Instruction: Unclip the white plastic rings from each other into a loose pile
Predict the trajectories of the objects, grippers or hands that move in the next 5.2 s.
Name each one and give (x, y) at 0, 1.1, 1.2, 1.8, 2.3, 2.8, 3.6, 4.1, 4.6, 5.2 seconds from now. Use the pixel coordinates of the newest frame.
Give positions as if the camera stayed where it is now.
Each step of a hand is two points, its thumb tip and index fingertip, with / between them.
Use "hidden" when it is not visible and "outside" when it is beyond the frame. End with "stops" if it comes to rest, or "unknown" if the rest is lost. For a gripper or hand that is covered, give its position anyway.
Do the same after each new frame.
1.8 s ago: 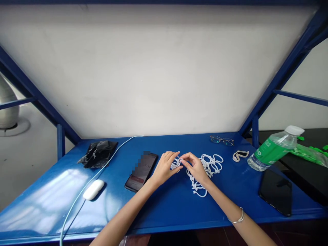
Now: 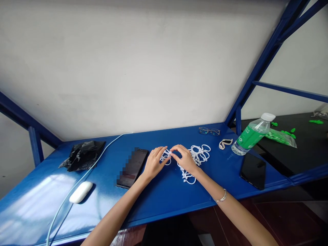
left hand: (169, 156)/(168, 147) (170, 157)/(168, 147) (170, 157)/(168, 147) (170, 157)/(169, 147) (170, 157)/(169, 147) (170, 157)/(170, 148) (167, 155)/(166, 148) (167, 155)/(166, 149) (167, 155)/(167, 148) (171, 159)/(172, 154)
right hand: (171, 152)/(170, 152) (172, 152)/(172, 155) (172, 152)/(172, 155) (172, 152)/(172, 156) (172, 152)/(173, 155) (172, 152)/(174, 156) (178, 152)/(174, 152) (181, 157)/(176, 159) (178, 150)/(174, 153) (175, 149)/(171, 151)

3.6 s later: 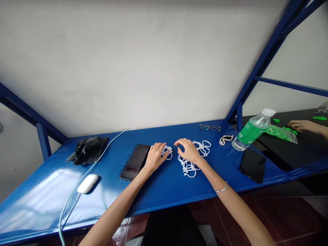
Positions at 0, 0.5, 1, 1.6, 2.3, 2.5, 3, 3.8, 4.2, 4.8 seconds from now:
white plastic ring: hidden hidden (177, 149) (177, 148) (178, 146) (178, 146) (190, 143) (175, 150) (175, 150) (172, 147)
left hand: (169, 150)/(168, 144) (169, 151)/(168, 145) (169, 150)/(169, 144) (173, 154)/(174, 149) (171, 152)/(172, 154) (170, 151)/(171, 154) (169, 151)/(171, 154) (170, 151)/(170, 153) (171, 152)/(173, 148) (171, 150)/(175, 150)
right hand: (179, 148)/(175, 147) (182, 153)/(177, 154) (180, 146)/(175, 148) (176, 144)/(173, 147) (177, 141)/(174, 145) (178, 141)/(174, 142) (187, 139)/(181, 138) (173, 149)/(170, 149) (172, 148)/(172, 150) (175, 146)/(172, 143)

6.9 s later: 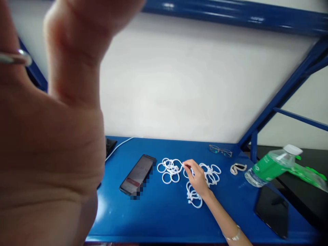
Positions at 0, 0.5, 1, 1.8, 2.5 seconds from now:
white plastic ring: (177, 165) (177, 165) (179, 158) (177, 153) (177, 156)
right hand: (186, 165)/(183, 164) (186, 166)/(182, 164) (186, 160)/(184, 159) (183, 152)/(181, 153) (183, 155)/(181, 154)

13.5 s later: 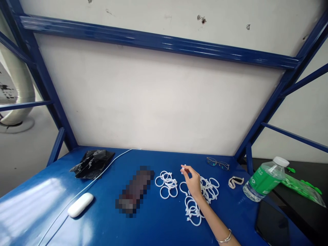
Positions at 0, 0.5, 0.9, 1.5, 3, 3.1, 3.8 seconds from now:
white plastic ring: (183, 167) (183, 167) (183, 167) (183, 167) (177, 174) (177, 174) (172, 181)
right hand: (183, 169)/(181, 167) (183, 169)/(180, 167) (182, 169)/(180, 167) (182, 170)/(180, 167) (181, 174)/(178, 172) (181, 174)/(178, 172) (177, 177)/(173, 177)

